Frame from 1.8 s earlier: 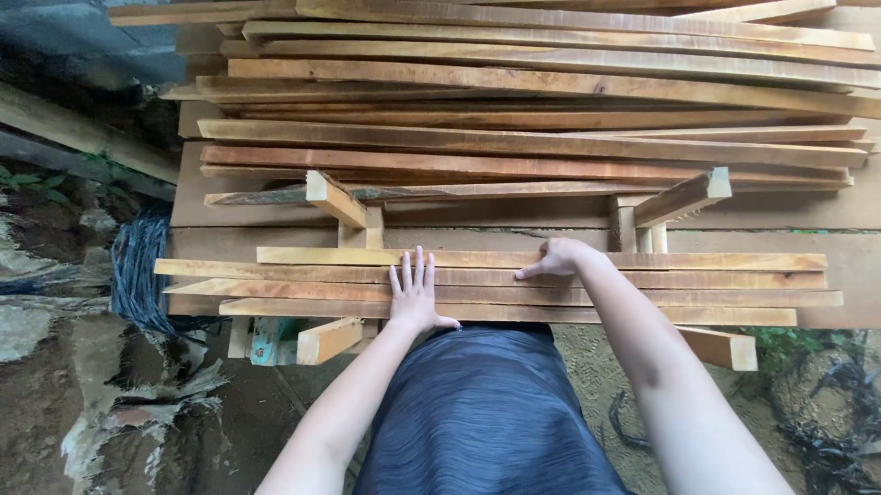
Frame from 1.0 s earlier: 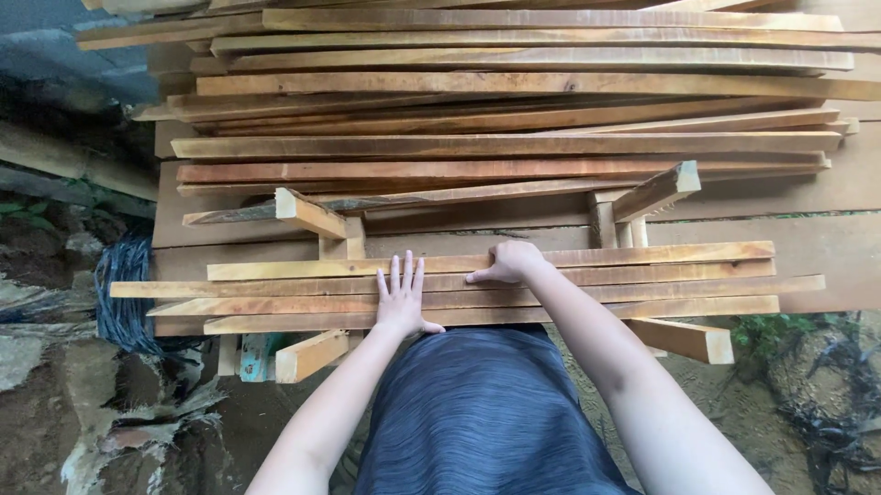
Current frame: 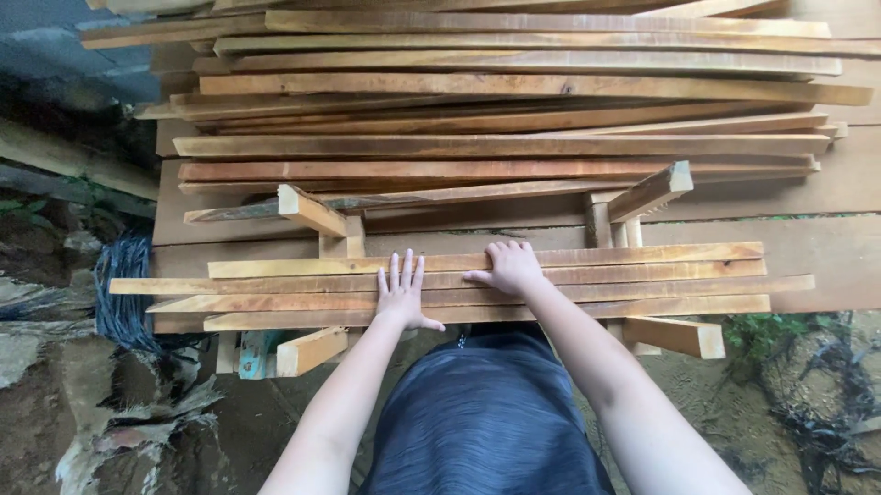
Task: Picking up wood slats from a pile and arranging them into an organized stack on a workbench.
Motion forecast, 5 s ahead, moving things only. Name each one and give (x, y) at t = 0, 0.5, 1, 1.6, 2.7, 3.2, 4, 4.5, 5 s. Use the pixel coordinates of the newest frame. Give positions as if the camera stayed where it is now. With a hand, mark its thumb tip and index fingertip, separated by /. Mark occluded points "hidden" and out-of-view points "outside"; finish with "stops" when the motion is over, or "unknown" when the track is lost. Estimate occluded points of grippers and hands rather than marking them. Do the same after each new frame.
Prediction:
short yellow-orange slat: (487, 260) (490, 263) (489, 261) (480, 261) (484, 271) (469, 271) (469, 271) hidden hidden
orange slat with dark knot: (530, 85) (530, 85) (530, 85) (530, 85) (530, 85) (530, 85) (506, 95) (491, 80) (491, 80)
grey-tan slat: (534, 60) (534, 60) (534, 60) (534, 60) (534, 60) (534, 60) (508, 104) hidden hidden
yellowish slat: (537, 43) (537, 43) (537, 43) (537, 43) (537, 43) (537, 43) (500, 74) (483, 55) (483, 55)
pinkish saw-marked slat: (548, 23) (548, 23) (548, 23) (548, 23) (548, 23) (548, 23) (510, 64) (500, 55) (500, 55)
long orange-brown slat: hidden hidden hidden hidden hidden outside outside outside (466, 12)
left hand: (442, 329)/(420, 258) (443, 330)/(420, 258) (442, 329)/(420, 257) (442, 329)/(419, 256) (453, 270)/(424, 261) (463, 122)/(459, 120) (433, 89)/(413, 93) (404, 32)/(393, 10) (396, 36)/outside
right hand: (464, 276)/(487, 255) (476, 279)/(489, 255) (480, 289)/(493, 252) (477, 289)/(492, 252) (473, 279)/(497, 273) (519, 95)/(529, 80) (521, 110)/(540, 92) (534, 26)/outside (541, 34)/outside

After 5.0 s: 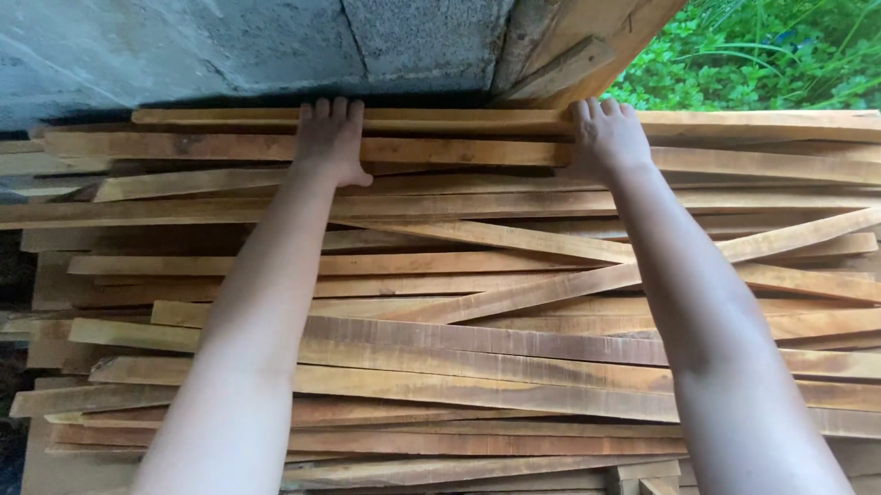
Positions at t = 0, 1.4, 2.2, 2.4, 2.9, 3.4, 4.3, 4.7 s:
long pale wood slat: hidden hidden (444, 126) (455, 134) (463, 138) (420, 258) stops
long orange-brown slat: (468, 151) (460, 344) (460, 344) (460, 344) (460, 344) hidden hidden hidden
golden wood slat: (509, 121) (515, 278) (515, 278) (515, 278) (515, 278) hidden hidden hidden
left hand: (367, 184)/(354, 106) (360, 138)/(341, 85) (346, 181)/(320, 141) (361, 149)/(333, 111) (364, 149)/(345, 110) (335, 258)/(334, 266) (356, 135)/(322, 100) (349, 129)/(314, 105)
right hand: (568, 168)/(583, 113) (568, 137)/(583, 91) (594, 187)/(608, 154) (567, 149)/(591, 105) (611, 167)/(641, 117) (650, 315)/(656, 264) (573, 146)/(549, 136) (530, 142)/(563, 141)

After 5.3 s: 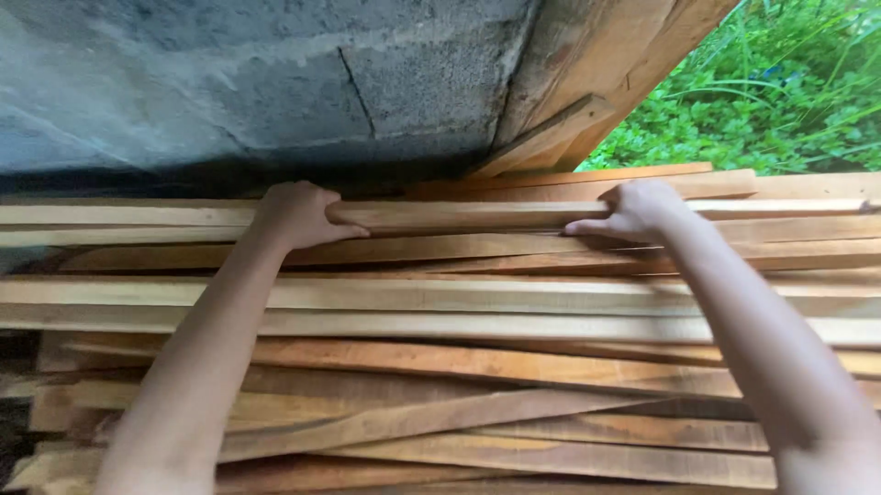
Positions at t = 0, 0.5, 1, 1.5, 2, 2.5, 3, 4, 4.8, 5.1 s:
long pale wood slat: (440, 326) (449, 354) (459, 390) (472, 434) (535, 461) (522, 448) outside outside outside outside
long pale slat with dark knot: (454, 214) (469, 275) (495, 340) (496, 416) outside outside stops
left hand: (365, 232)/(333, 220) (401, 301)/(358, 258) (404, 354)/(354, 308) (438, 453)/(376, 384) outside (410, 457)/(386, 403) outside outside outside outside
right hand: (572, 230)/(608, 225) (606, 298)/(650, 278) (605, 360)/(625, 290) (602, 432)/(633, 361) outside/(657, 487) (628, 459)/(637, 430) outside outside outside outside

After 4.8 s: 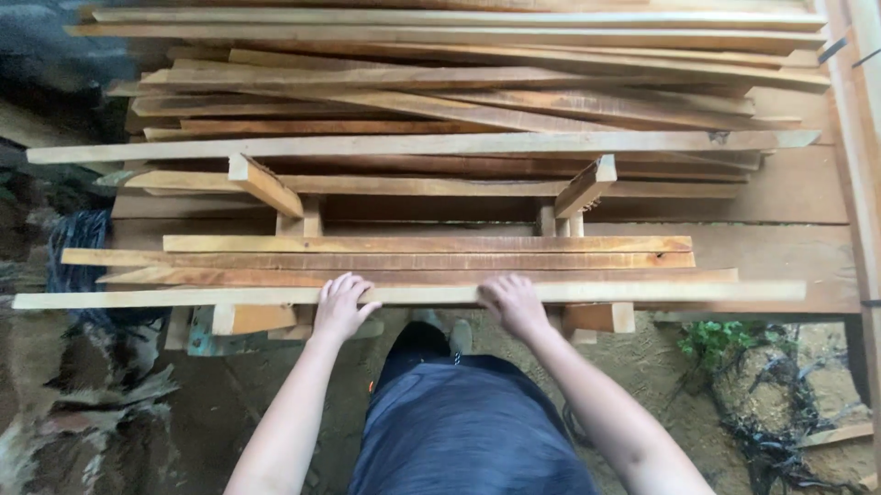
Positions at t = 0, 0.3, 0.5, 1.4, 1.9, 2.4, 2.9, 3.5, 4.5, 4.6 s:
right hand: (486, 303)/(481, 287) (480, 309)/(478, 286) (478, 310)/(477, 288) (475, 312)/(477, 292) (475, 311)/(478, 290) (459, 307)/(468, 288) (458, 311)/(465, 292) (450, 311)/(456, 292) stops

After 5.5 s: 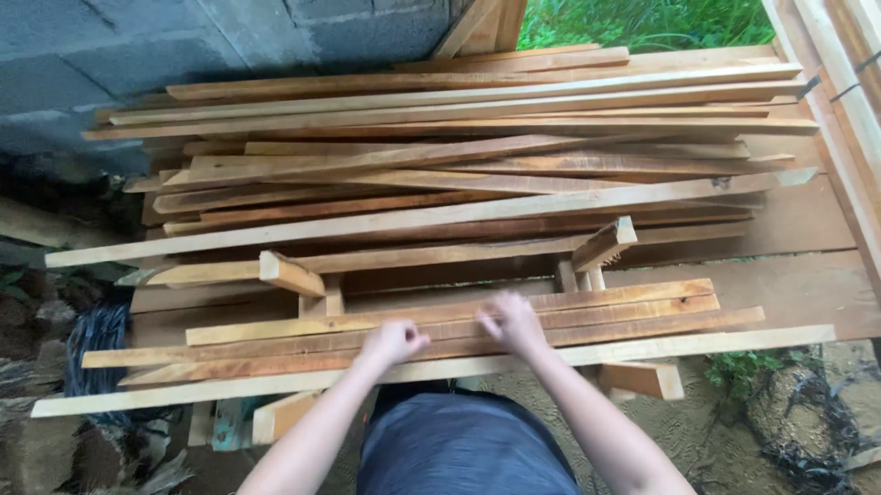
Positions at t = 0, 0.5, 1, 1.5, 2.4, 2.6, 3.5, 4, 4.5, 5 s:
long pale slat with dark knot: (438, 216) (447, 218) (450, 263) (445, 340) (447, 355) (447, 354) (451, 354) (454, 353) (453, 355) (446, 354)
left hand: (421, 344)/(413, 346) (391, 241)/(389, 219) (396, 283)/(391, 252) (408, 352)/(405, 329) (411, 371)/(401, 335) (411, 371)/(402, 335) (410, 373)/(401, 338) (411, 374)/(404, 342) (437, 384)/(430, 344) (435, 386)/(429, 348)
right hand: (481, 317)/(484, 309) (494, 227)/(493, 202) (545, 266)/(546, 239) (514, 348)/(513, 322) (492, 358)/(496, 336) (491, 360)/(495, 337) (474, 355)/(477, 337) (467, 373)/(476, 336) (463, 355)/(473, 316) (443, 328)/(462, 307)

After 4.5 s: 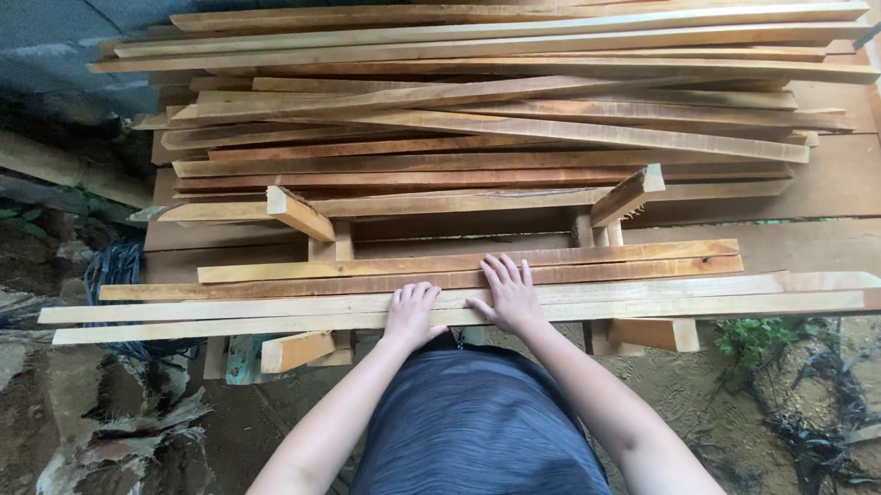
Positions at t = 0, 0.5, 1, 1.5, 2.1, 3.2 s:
short yellow-orange slat: (468, 261) (465, 262) (463, 262) (462, 261) (461, 261) (464, 235)
right hand: (469, 302)/(481, 264) (450, 275)/(470, 257) (450, 274)/(470, 260) (449, 274)/(469, 259) (449, 276)/(469, 259) (451, 248)/(467, 235)

